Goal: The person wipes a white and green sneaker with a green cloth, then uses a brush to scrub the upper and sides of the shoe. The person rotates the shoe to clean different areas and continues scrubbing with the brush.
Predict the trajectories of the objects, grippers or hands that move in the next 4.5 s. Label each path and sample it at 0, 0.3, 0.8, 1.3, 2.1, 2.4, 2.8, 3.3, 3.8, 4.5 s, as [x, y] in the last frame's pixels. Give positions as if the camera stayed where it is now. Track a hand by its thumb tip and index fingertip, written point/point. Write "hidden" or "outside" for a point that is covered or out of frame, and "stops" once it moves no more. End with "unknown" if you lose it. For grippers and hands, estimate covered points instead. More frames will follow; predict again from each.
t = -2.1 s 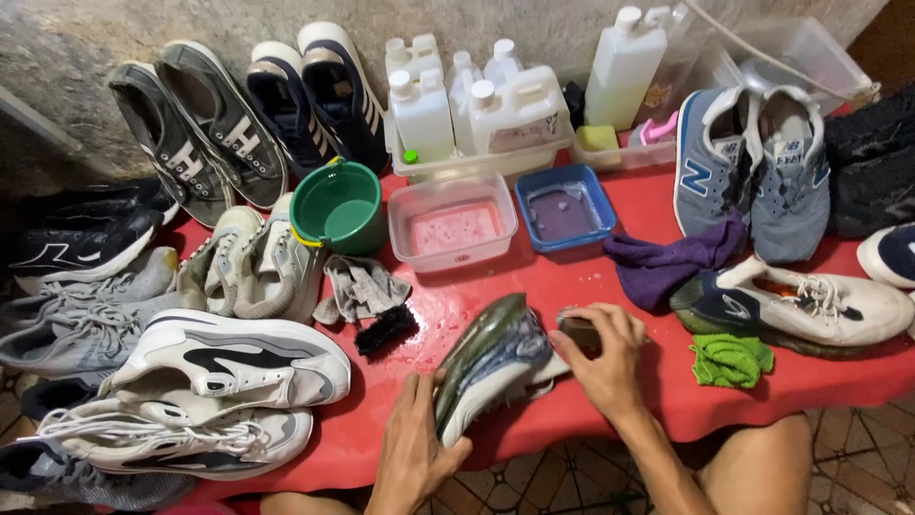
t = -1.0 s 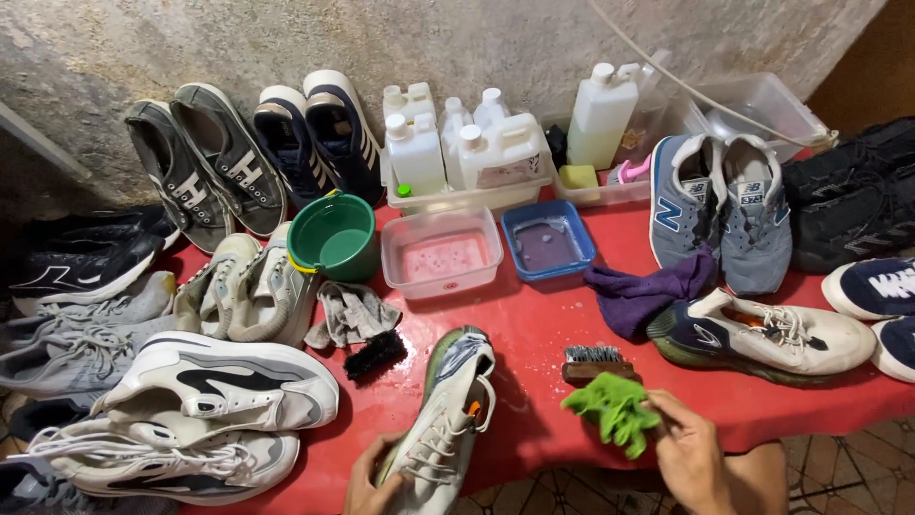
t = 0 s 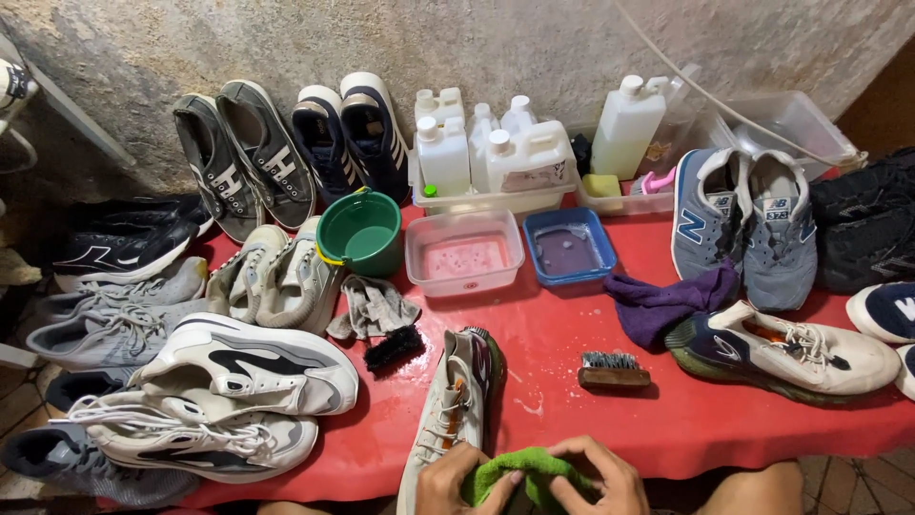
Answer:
white and navy sneaker with green sole: [453, 408] [453, 408] [453, 408] [453, 408] [453, 408] [453, 408] [453, 408] [465, 386] [460, 381] [477, 410]
green cloth: [525, 476] [500, 478] [494, 481] [510, 477] [495, 493] [511, 491] [524, 465] [533, 421] [486, 336] [507, 405]
left hand: [518, 469]/[486, 481] [494, 477]/[473, 461] [497, 478]/[479, 442] [520, 496]/[493, 481] [482, 494]/[493, 470] [444, 468]/[452, 465] [534, 503]/[528, 494] [472, 375]/[440, 340] [463, 394]/[451, 360] [488, 405]/[479, 370]
right hand: [559, 476]/[550, 455] [552, 475]/[535, 475] [533, 478]/[527, 475] [565, 463]/[544, 450] [537, 491]/[529, 483] [546, 503]/[548, 483] [545, 489]/[540, 441] [530, 438]/[548, 411] [481, 339]/[473, 321] [493, 434]/[507, 387]

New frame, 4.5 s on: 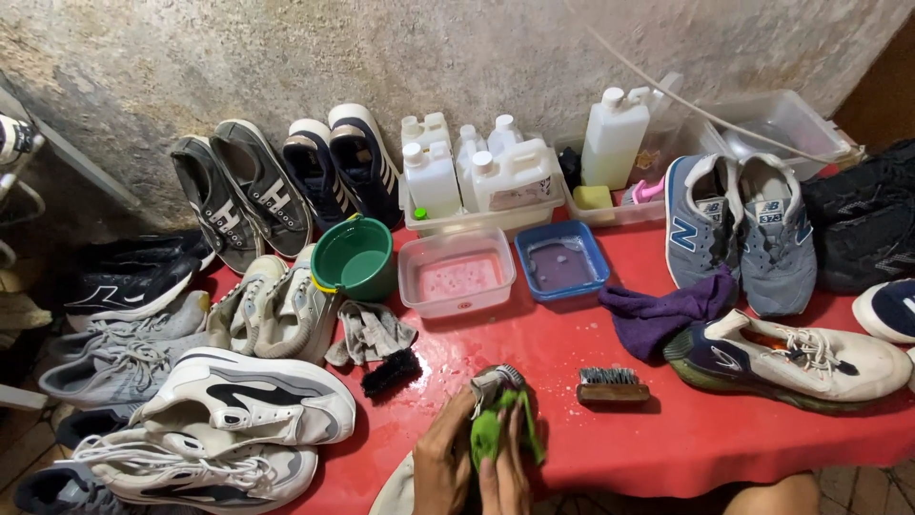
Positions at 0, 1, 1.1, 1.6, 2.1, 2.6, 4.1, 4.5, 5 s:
white and navy sneaker with green sole: [465, 436] [492, 447] [495, 455] [512, 462] [503, 478] [480, 449] [450, 411] [455, 395] [437, 459]
green cloth: [500, 428] [598, 440] [592, 433] [578, 445] [545, 436] [613, 425] [514, 400] [512, 393] [525, 405]
left hand: [484, 428]/[474, 392] [439, 421]/[441, 410] [436, 421]/[421, 412] [456, 437]/[463, 424] [475, 450]/[477, 444] [421, 430]/[441, 450] [450, 429]/[467, 415] [466, 443]/[466, 426] [529, 445]/[510, 425]
right hand: [489, 457]/[502, 409] [615, 455]/[630, 442] [605, 464]/[601, 445] [540, 492]/[564, 416] [490, 483]/[484, 418] [600, 432]/[621, 400] [498, 445]/[511, 396] [507, 427]/[495, 386] [523, 413]/[503, 378]

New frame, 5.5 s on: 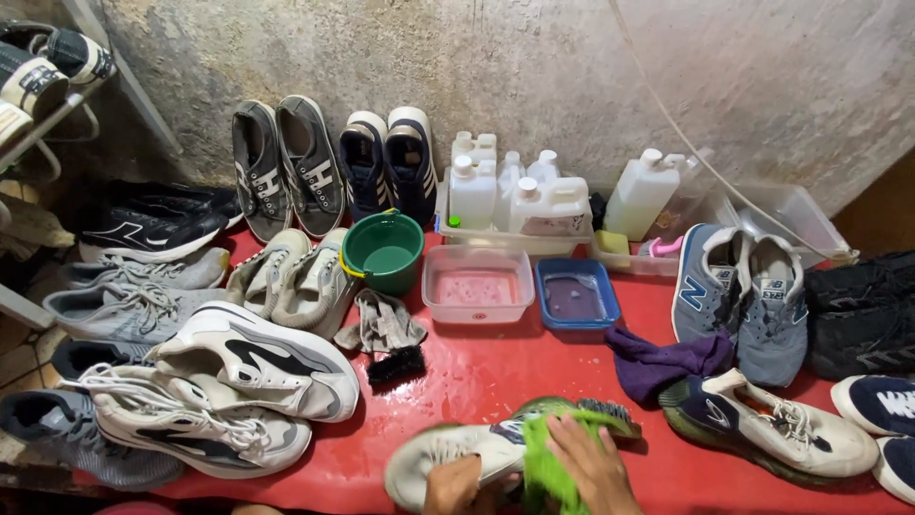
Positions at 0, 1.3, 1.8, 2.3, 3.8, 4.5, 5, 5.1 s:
white and navy sneaker with green sole: [479, 452] hidden hidden [493, 420] [531, 428] [520, 427] [492, 415] [489, 416]
green cloth: [558, 455] hidden [493, 477] [538, 468] [574, 494] [564, 492] [526, 435] [526, 440]

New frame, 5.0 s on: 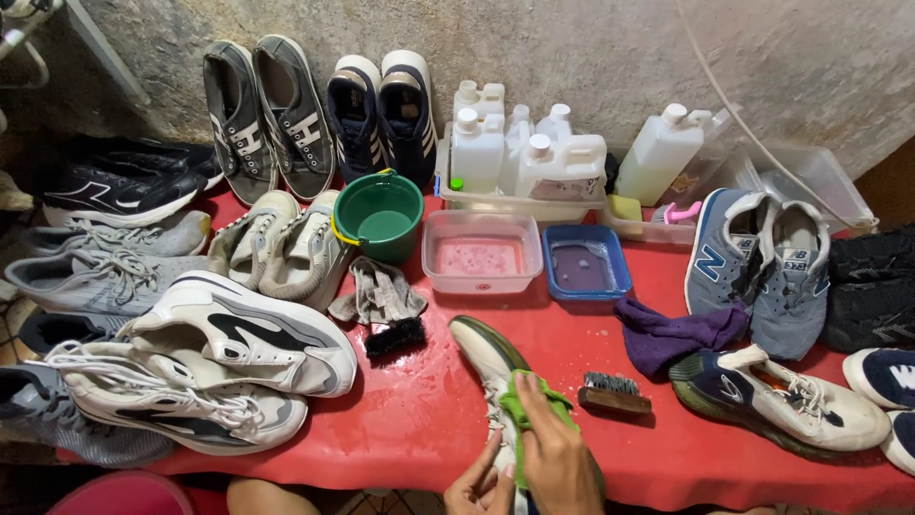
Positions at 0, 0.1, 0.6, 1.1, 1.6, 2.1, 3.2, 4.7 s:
white and navy sneaker with green sole: [497, 389] [494, 390] [490, 395] [513, 405] [494, 386] [496, 387] [526, 404] [497, 406]
green cloth: [535, 412] [535, 418] [541, 444] [564, 472] [540, 430] [551, 428] [557, 485] [558, 467]
left hand: [509, 465]/[499, 431] [505, 467]/[495, 435] [500, 471]/[488, 436] [512, 458]/[495, 424] [507, 460]/[492, 425] [513, 458]/[496, 424] [537, 485]/[515, 425] [524, 485]/[483, 424]
right hand: [538, 436]/[518, 374] [534, 450]/[511, 390] [526, 484]/[505, 421] outside/[538, 460] [532, 464]/[511, 402] [509, 448]/[520, 396] [535, 511]/[543, 468] [543, 481]/[562, 428]

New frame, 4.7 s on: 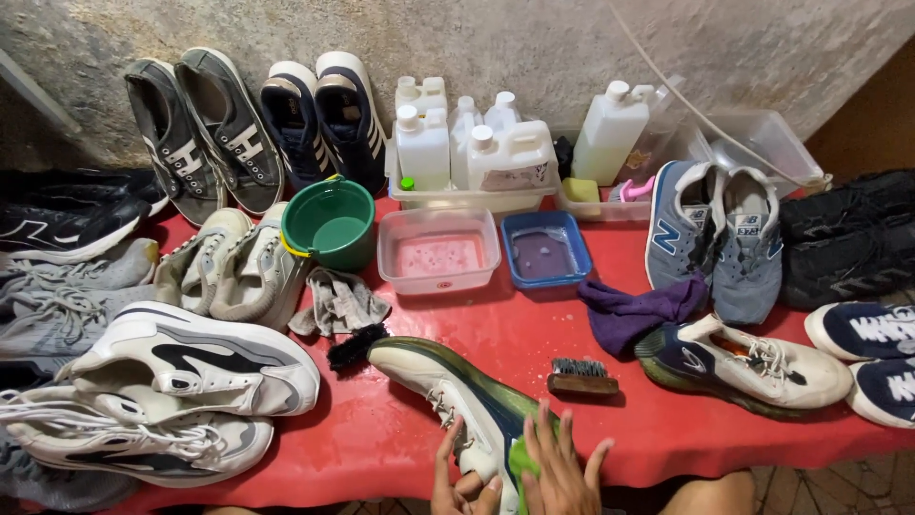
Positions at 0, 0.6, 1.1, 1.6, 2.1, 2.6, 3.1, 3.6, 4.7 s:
white and navy sneaker with green sole: [465, 403] [458, 404] [446, 399] [457, 405] [458, 410] [453, 413] [447, 418] stops
green cloth: [526, 458] [523, 462] [507, 446] [577, 513] [529, 503] [511, 490] [502, 499] [493, 501] outside
left hand: [496, 480]/[452, 423] [491, 476]/[445, 418] [482, 466]/[436, 414] [488, 465]/[437, 411] [481, 474]/[439, 422] [475, 477]/[428, 423] [473, 483]/[421, 428] [469, 489]/[416, 435] [487, 498]/[425, 440]
right hand: [514, 473]/[527, 419] [514, 470]/[525, 414] [481, 452]/[471, 404] [594, 514]/[586, 478] [525, 463]/[518, 459] [517, 475]/[506, 468] [497, 489]/[495, 485] [486, 482]/[486, 486] outside/[552, 514]

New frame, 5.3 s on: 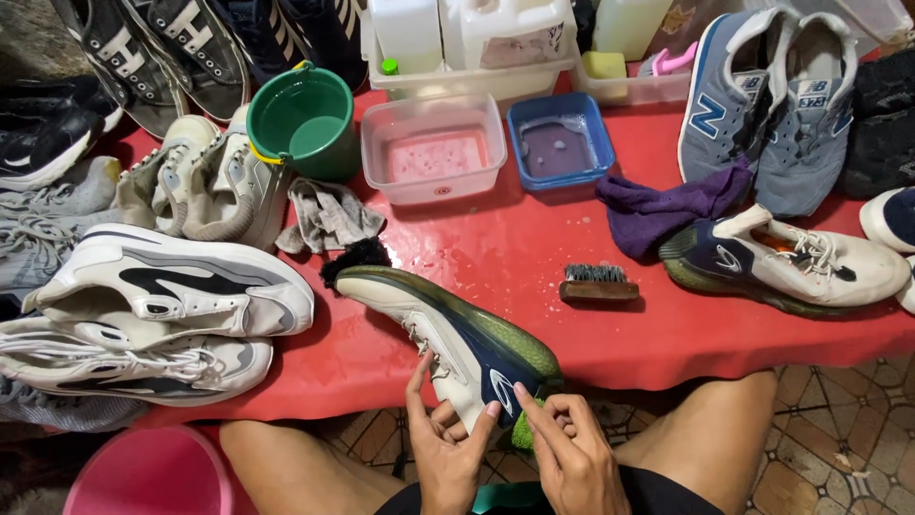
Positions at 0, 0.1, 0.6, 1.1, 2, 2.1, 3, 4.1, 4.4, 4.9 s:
white and navy sneaker with green sole: [450, 339] [451, 339] [450, 339] [438, 339] [425, 332] [430, 333] [438, 315] [442, 362] [449, 351] [445, 341]
green cloth: [525, 431] [526, 431] [534, 446] [492, 389] [447, 355] [470, 372] [547, 369] [553, 349] [546, 311] [545, 314]
left hand: [495, 405]/[430, 354] [494, 404]/[431, 354] [490, 406]/[426, 355] [474, 412]/[445, 373] [476, 406]/[462, 402] [483, 407]/[468, 405] [537, 300]/[498, 244] [535, 277]/[515, 295] [532, 265]/[510, 285] [530, 257]/[508, 278]
right hand: [538, 419]/[519, 385] [539, 424]/[521, 391] [546, 429]/[535, 400] [487, 395]/[477, 360] [445, 342]/[434, 326] [472, 365]/[462, 342] [557, 357]/[563, 329] [561, 325]/[551, 307] [561, 324]/[532, 316] [551, 353]/[507, 342]

